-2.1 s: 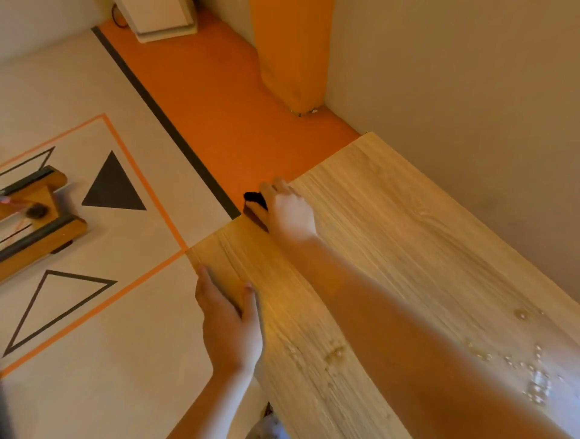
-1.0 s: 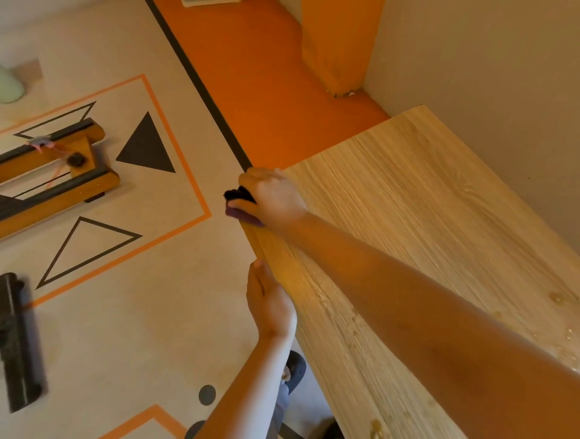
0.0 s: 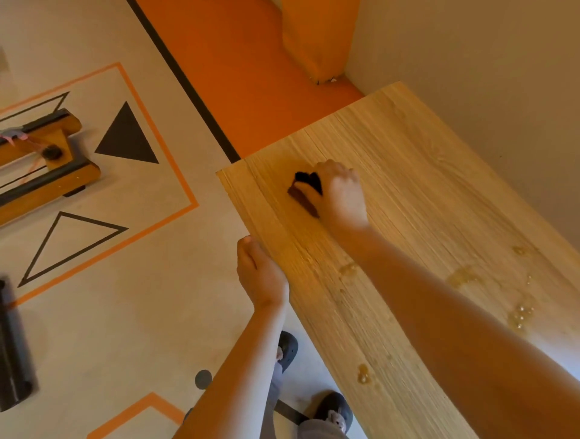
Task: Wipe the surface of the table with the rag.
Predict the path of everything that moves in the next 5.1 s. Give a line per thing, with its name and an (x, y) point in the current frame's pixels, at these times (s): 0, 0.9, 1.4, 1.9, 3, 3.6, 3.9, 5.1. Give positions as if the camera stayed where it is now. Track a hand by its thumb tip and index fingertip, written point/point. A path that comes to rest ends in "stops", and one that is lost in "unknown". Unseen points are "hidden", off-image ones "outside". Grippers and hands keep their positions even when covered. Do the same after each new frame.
dark purple and black rag: (306, 190) (315, 197) (466, 141) (383, 144) (459, 148) (464, 157) (387, 200) (277, 273)
left hand: (248, 242)/(267, 247) (288, 172)/(272, 151) (287, 173)/(274, 152) (284, 174)/(272, 152) (354, 156)/(354, 137) stops
right hand: (297, 179)/(311, 176) (310, 185)/(325, 191) (471, 126)/(478, 138) (392, 132)/(401, 133) (466, 145)/(475, 146) (470, 150)/(480, 145) (385, 197)/(390, 189) (282, 261)/(289, 271)

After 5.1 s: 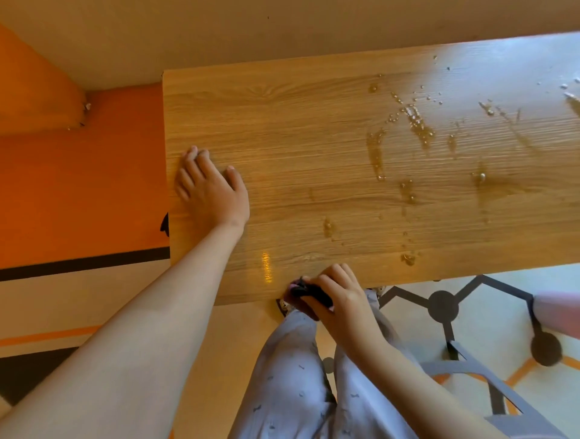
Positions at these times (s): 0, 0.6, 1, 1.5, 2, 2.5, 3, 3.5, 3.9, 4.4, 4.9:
dark purple and black rag: (307, 296) (358, 268) (424, 248) (371, 225) (304, 209) (286, 197) (372, 173) (405, 142) (300, 125) (292, 113) (368, 79)
left hand: (227, 166)/(206, 155) (228, 168)/(207, 154) (227, 168)/(206, 156) (227, 169)/(207, 157) (226, 168)/(205, 155) (227, 170)/(205, 156) (226, 169)/(204, 156) (225, 171)/(207, 159) (242, 137)/(231, 122) (246, 135)/(231, 123) (247, 133)/(231, 123)
right hand: (302, 288)/(308, 282) (356, 266)/(365, 265) (422, 243)/(429, 250) (373, 223)/(380, 225) (310, 207)/(317, 208) (293, 193)/(300, 193) (375, 175)/(381, 171) (406, 142)/(413, 141) (304, 123)/(312, 124) (296, 111)/(305, 115) (373, 77)/(379, 78)

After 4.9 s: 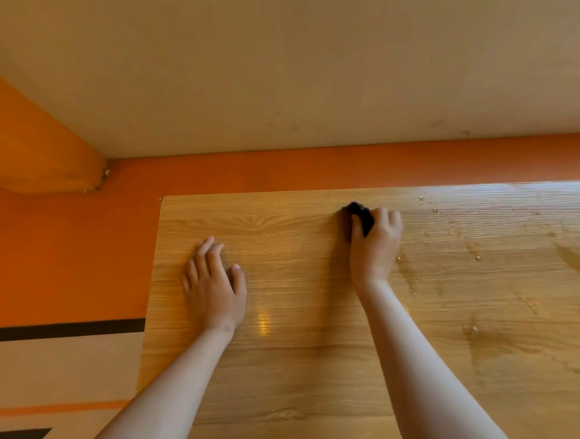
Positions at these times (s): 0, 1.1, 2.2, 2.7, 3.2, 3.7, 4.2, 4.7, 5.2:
dark purple and black rag: (357, 219) (396, 189) (397, 315) (368, 239) (399, 358) (422, 433) (462, 429) (421, 413) (482, 389)
left hand: (234, 266)/(222, 251) (337, 304)/(325, 276) (350, 305)/(341, 279) (327, 364)/(312, 330) (325, 364)/(311, 330) (325, 364)/(311, 331) (326, 365)/(312, 333) (329, 364)/(312, 330) (368, 321)/(354, 290)
right hand: (362, 218)/(368, 219) (395, 185)/(396, 180) (393, 313)/(387, 305) (371, 234)/(369, 224) (399, 358)/(395, 346) (418, 432)/(421, 423) (461, 424)/(471, 431) (422, 410)/(430, 416) (480, 385)/(490, 388)

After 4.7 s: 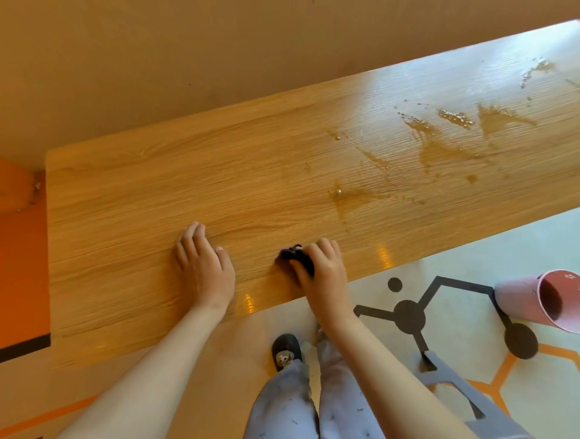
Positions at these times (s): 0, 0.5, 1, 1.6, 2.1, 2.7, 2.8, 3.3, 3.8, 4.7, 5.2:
dark purple and black rag: (295, 261) (346, 234) (383, 205) (388, 183) (353, 165) (315, 156) (350, 141) (303, 136) (259, 123) (320, 82) (308, 111)
left hand: (217, 247)/(200, 227) (249, 208)/(235, 188) (250, 208)/(236, 187) (250, 207)/(235, 187) (251, 206)/(235, 187) (250, 206)/(235, 187) (250, 201)/(236, 184) (245, 153)/(232, 137) (244, 153)/(231, 136) (245, 151)/(232, 137) (278, 202)/(260, 185)
right hand: (295, 259)/(302, 261) (345, 231)/(352, 231) (383, 205)/(388, 204) (389, 184)/(394, 182) (356, 163)/(362, 163) (320, 153)/(326, 152) (353, 141)/(359, 140) (307, 134)/(313, 135) (263, 120)/(268, 121) (324, 78)/(328, 78) (307, 105)/(308, 102)

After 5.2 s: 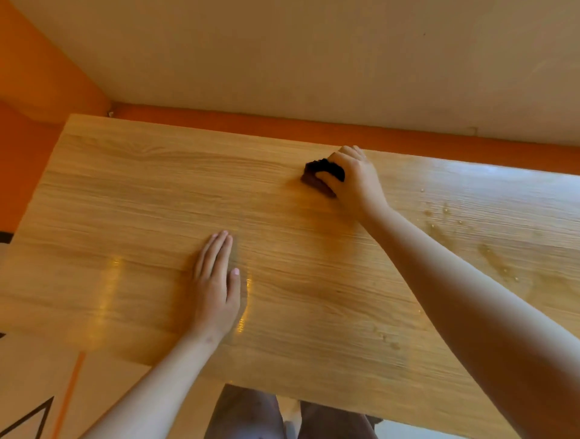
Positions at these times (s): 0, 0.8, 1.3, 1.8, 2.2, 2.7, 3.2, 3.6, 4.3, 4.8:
dark purple and black rag: (322, 176) (342, 252) (295, 362) (319, 371) (437, 409) (417, 359) (395, 327) (368, 307) (378, 261) (371, 241)
left hand: (235, 264)/(230, 235) (233, 273)/(229, 239) (235, 272)/(230, 240) (237, 273)/(229, 240) (238, 273)/(229, 241) (237, 274)/(229, 241) (270, 278)/(258, 240) (332, 248)/(323, 214) stops
right hand: (322, 170)/(327, 166) (343, 249)/(354, 252) (296, 357)/(304, 368) (321, 366)/(328, 374) (440, 406)/(443, 422) (422, 360)/(425, 368) (402, 330)/(408, 335) (375, 304)/(379, 311) (382, 254)/(386, 265) (376, 234)/(381, 241)

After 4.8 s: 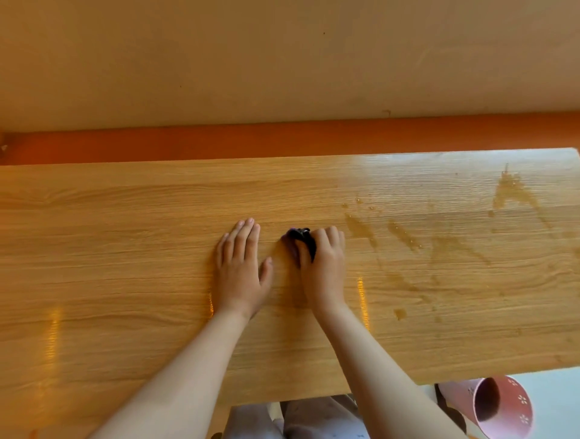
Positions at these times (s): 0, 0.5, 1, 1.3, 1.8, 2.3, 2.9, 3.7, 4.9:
dark purple and black rag: (299, 244) (329, 222) (362, 196) (314, 186) (299, 167) (386, 154) (376, 183) (384, 360) (444, 333)
left hand: (267, 256)/(255, 226) (268, 256)/(255, 225) (269, 255)/(256, 224) (268, 255)/(256, 223) (268, 255)/(255, 224) (269, 255)/(256, 224) (337, 305)/(320, 272) (340, 323)/(324, 286) (340, 320)/(323, 285)
right hand: (302, 238)/(308, 243) (332, 222)/(336, 221) (366, 197)/(371, 198) (319, 182)/(325, 184) (303, 161)/(308, 164) (389, 148)/(392, 146) (383, 180)/(376, 169) (390, 364)/(391, 353) (450, 344)/(454, 335)

